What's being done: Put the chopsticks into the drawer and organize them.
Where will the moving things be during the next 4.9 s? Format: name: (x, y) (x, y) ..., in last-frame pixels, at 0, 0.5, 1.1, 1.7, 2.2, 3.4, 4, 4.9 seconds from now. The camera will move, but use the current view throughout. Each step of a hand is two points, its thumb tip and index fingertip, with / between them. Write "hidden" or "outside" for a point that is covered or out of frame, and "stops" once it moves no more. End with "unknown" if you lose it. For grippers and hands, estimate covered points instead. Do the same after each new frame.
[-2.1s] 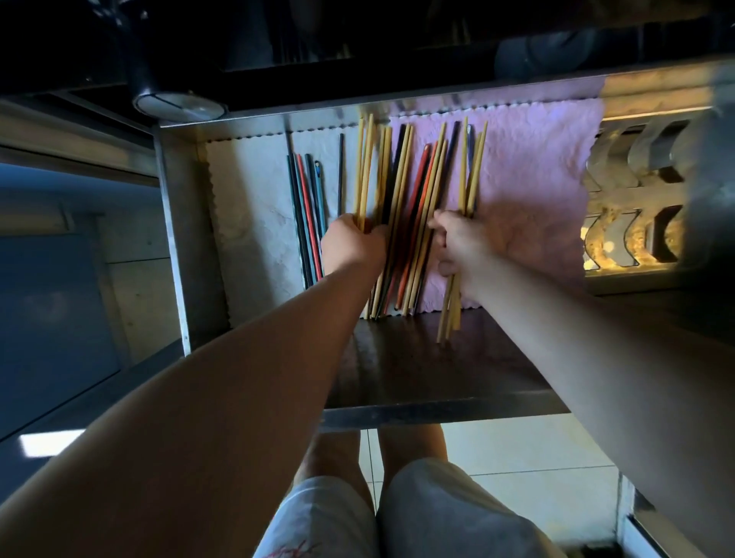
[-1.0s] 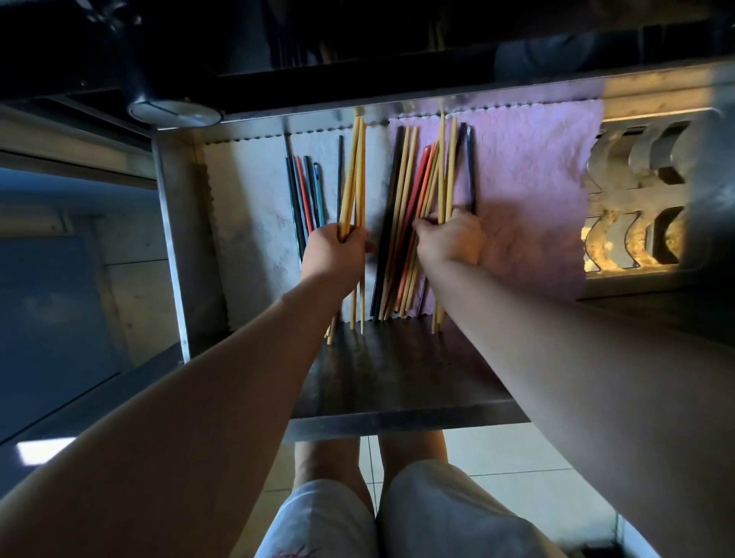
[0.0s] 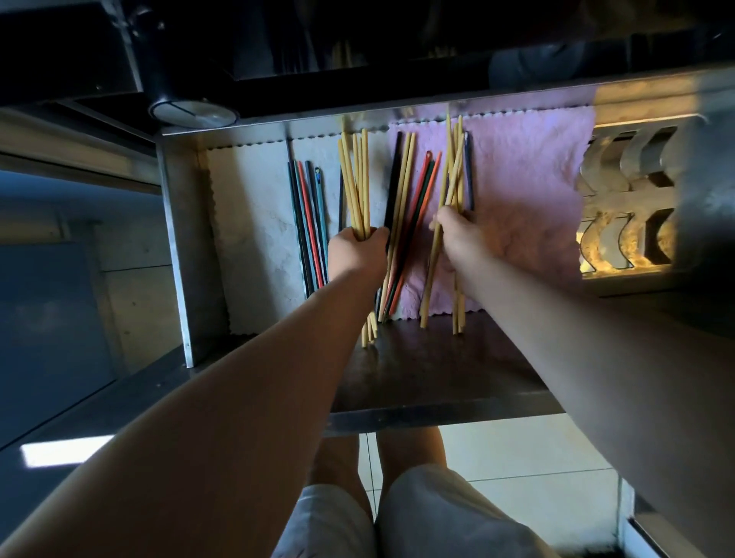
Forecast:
bunch of bamboo chopsticks: (363, 235) (398, 231) (373, 227) (295, 242) (287, 235) (330, 241) (245, 255) (226, 239)
bunch of bamboo chopsticks: (449, 224) (468, 219) (490, 220) (447, 234) (446, 241) (414, 242) (320, 240) (275, 236)
left hand: (384, 232)/(378, 244) (404, 242)/(403, 241) (390, 226)/(392, 248) (318, 231)/(320, 256) (296, 225)/(302, 243) (348, 228)/(354, 249) (255, 255)/(262, 248) (256, 285)/(244, 217)
right hand: (433, 217)/(427, 227) (453, 211)/(450, 223) (459, 190)/(462, 214) (421, 205)/(410, 232) (424, 209)/(410, 237) (397, 213)/(380, 240) (295, 251)/(296, 246) (300, 239)/(305, 224)

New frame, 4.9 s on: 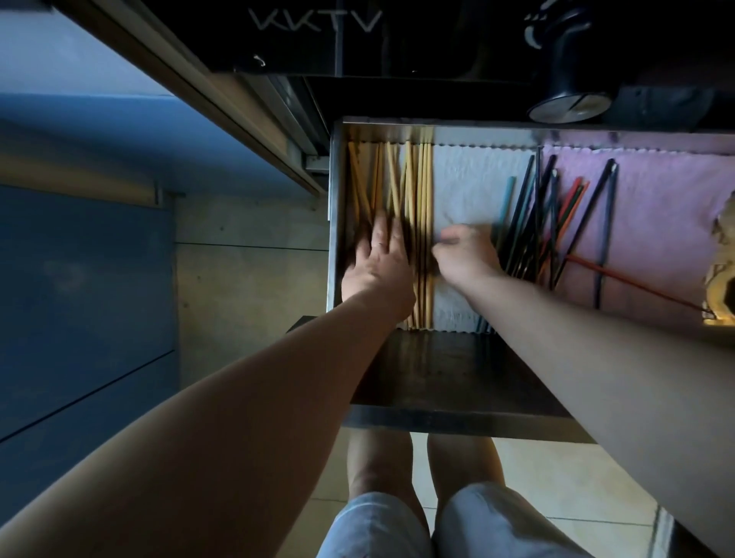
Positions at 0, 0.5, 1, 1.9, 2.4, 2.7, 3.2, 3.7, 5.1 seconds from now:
left hand: (390, 278)/(390, 211) (387, 286)/(388, 233) (386, 270)/(392, 246) (384, 274)/(397, 214) (386, 275)/(403, 219) (384, 281)/(393, 218) (390, 277)/(395, 215) (381, 293)/(388, 236) (375, 312)/(384, 246)
right hand: (441, 241)/(441, 227) (437, 243)/(431, 233) (438, 252)/(434, 242) (433, 229)/(427, 223) (430, 231)/(427, 221) (429, 233)/(419, 228) (431, 225)/(424, 207) (397, 221)/(393, 211) (394, 213)/(415, 202)

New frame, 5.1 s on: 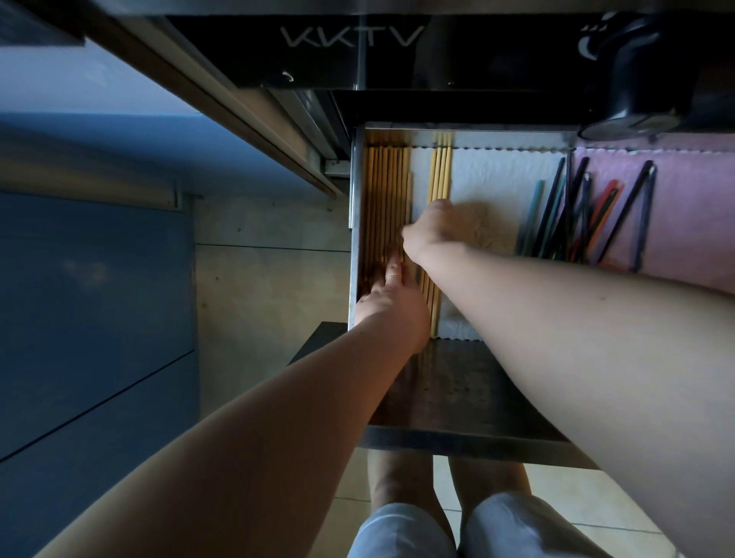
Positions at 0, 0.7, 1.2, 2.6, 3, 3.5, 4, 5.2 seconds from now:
bunch of bamboo chopsticks: (432, 239) (431, 239) (435, 238) (417, 239) stops
bunch of black chopsticks: hidden hidden hidden hidden hidden hidden (552, 248) (530, 246)
left hand: (397, 322)/(406, 254) (400, 326)/(407, 266) (410, 316)/(410, 254) (405, 293)/(410, 235) (406, 296)/(410, 238) (460, 303)/(472, 266) (556, 282)/(536, 261) (531, 258)/(531, 261)
right hand: (417, 219)/(437, 208) (404, 230)/(427, 217) (434, 200)/(430, 213) (447, 242)/(440, 240) (449, 250)/(439, 249) (544, 262)/(529, 264) (622, 281)/(611, 264) (571, 263)/(571, 262)

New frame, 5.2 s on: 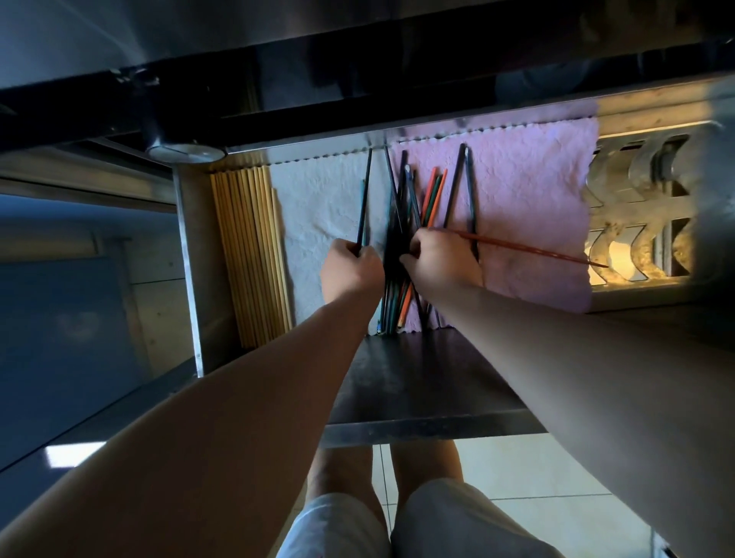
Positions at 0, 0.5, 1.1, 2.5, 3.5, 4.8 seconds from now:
bunch of black chopsticks: (359, 242) (372, 244) (387, 245) (321, 257) (290, 260) (286, 252)
bunch of black chopsticks: (408, 239) (442, 234) (474, 238) (384, 256) (309, 248) (304, 249)
left hand: (360, 253)/(366, 255) (384, 251)/(387, 251) (393, 258)/(394, 263) (322, 261)/(339, 258) (286, 282)/(280, 269) (280, 293)/(295, 236)
right hand: (405, 251)/(410, 250) (444, 243)/(450, 242) (453, 237)/(456, 245) (368, 251)/(357, 270) (310, 265)/(305, 258) (316, 246)/(319, 232)

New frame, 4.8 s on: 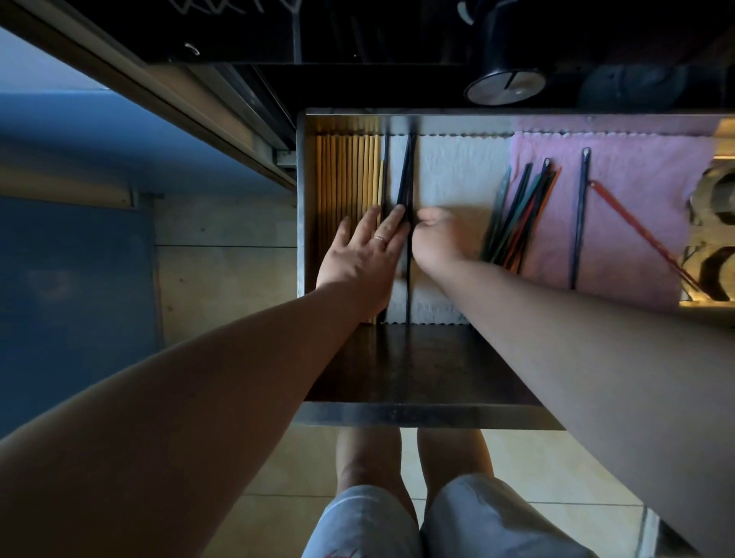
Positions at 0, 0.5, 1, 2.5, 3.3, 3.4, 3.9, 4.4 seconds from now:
bunch of teal and green chopsticks: (493, 232) (493, 232) (493, 232) (493, 232) (495, 242) (485, 242) (444, 243) (455, 241)
bunch of dark green chopsticks: (513, 232) (513, 232) (513, 232) (513, 232) (513, 232) (513, 232) (497, 241) (502, 243)
left hand: (378, 269)/(406, 212) (367, 268)/(396, 209) (366, 263)/(389, 205) (395, 270)/(411, 221) (496, 258)/(485, 254) (488, 254)/(480, 252) (449, 251)/(448, 249) (477, 247)/(471, 247)
right hand: (417, 227)/(415, 213) (413, 217)/(411, 205) (410, 213)/(404, 201) (463, 218)/(454, 207) (587, 248)/(566, 240) (580, 250)/(559, 242) (498, 232)/(504, 235) (511, 247)/(514, 240)

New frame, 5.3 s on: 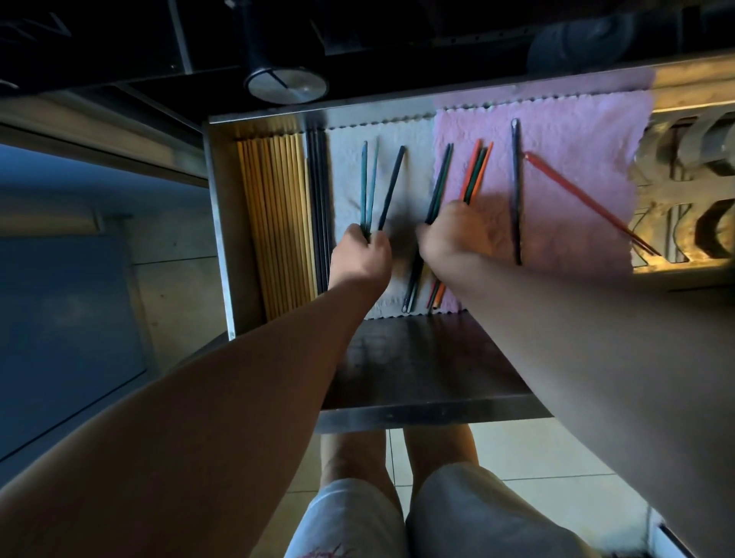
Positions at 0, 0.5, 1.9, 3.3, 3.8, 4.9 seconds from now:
bunch of teal and green chopsticks: (369, 232) (381, 216) (447, 214) (462, 206) (445, 216) (360, 234)
bunch of dark green chopsticks: (428, 228) (458, 212) (574, 207) (545, 201) (537, 200) (424, 226)
left hand: (374, 231)/(375, 240) (385, 212)/(386, 226) (450, 221)/(444, 220) (476, 224)/(461, 231) (454, 208)/(440, 226) (360, 240)/(379, 235)
right hand: (426, 222)/(444, 217) (455, 199)/(450, 210) (551, 191)/(554, 195) (523, 195)/(532, 201) (531, 192)/(531, 198) (413, 224)/(401, 228)

